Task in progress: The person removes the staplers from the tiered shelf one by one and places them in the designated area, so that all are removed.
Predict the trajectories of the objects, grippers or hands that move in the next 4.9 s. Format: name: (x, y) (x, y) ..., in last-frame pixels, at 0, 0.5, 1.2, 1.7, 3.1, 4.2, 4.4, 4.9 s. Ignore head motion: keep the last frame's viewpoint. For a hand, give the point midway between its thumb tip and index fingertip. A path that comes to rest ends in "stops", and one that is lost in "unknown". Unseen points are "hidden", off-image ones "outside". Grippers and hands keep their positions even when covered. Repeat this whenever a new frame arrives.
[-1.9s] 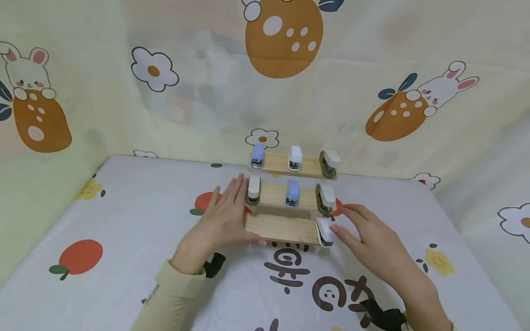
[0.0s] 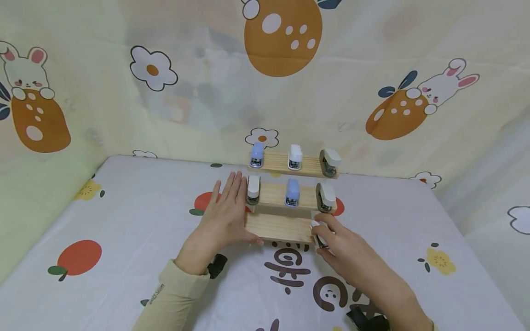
white mini stapler: (318, 233) (324, 235) (353, 237) (359, 222) (347, 218) stops
right hand: (325, 240) (330, 242) (354, 237) (358, 220) (352, 218) stops

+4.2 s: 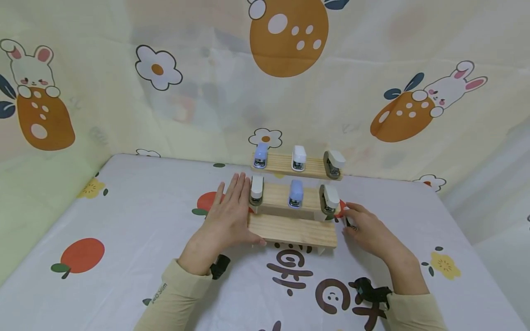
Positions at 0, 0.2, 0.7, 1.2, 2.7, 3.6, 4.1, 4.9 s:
cream and olive mini stapler: (330, 199) (330, 199) (330, 199) (330, 199) (328, 199) (346, 199) (368, 194) (385, 200)
right hand: (352, 221) (352, 219) (352, 219) (362, 197) (332, 201) (353, 201) (374, 195) (389, 202)

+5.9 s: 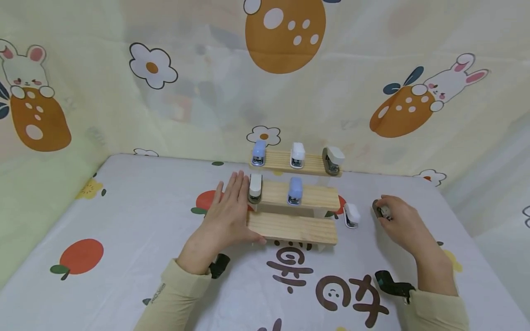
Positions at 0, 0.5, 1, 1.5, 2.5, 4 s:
right hand: (388, 212) (387, 221) (391, 221) (381, 215) (359, 195) (298, 195)

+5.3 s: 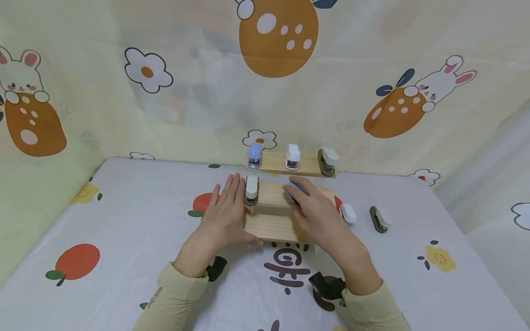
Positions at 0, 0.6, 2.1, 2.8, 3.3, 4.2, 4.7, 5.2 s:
blue mini stapler: (293, 192) (304, 195) (380, 199) (414, 205) (416, 211) (411, 219) (406, 221) (405, 224)
right hand: (301, 195) (310, 197) (380, 201) (415, 202) (415, 209) (412, 217) stops

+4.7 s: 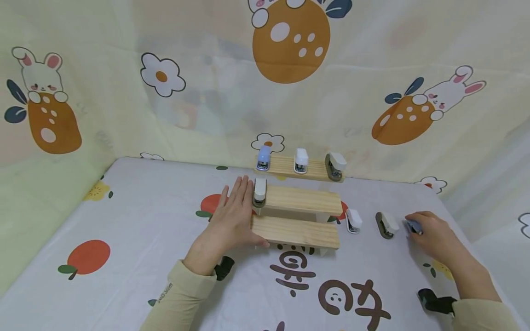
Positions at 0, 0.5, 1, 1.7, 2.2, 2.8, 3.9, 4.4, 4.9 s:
right hand: (417, 225) (418, 226) (414, 207) (372, 200) (348, 197) (321, 195) (277, 190) (268, 194) (274, 191)

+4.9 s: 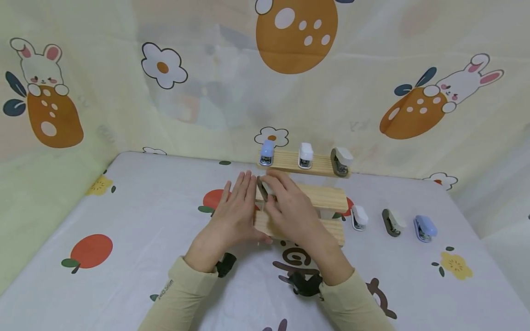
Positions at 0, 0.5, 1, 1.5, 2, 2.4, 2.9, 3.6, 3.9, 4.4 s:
cream and olive mini stapler: (264, 188) (268, 190) (270, 194) (281, 197) (295, 200) (309, 205) (330, 208) (356, 209) (364, 213) (368, 225)
right hand: (278, 187) (280, 191) (280, 191) (287, 193) (301, 199) (315, 202) (334, 203) (359, 208) (366, 210) (370, 220)

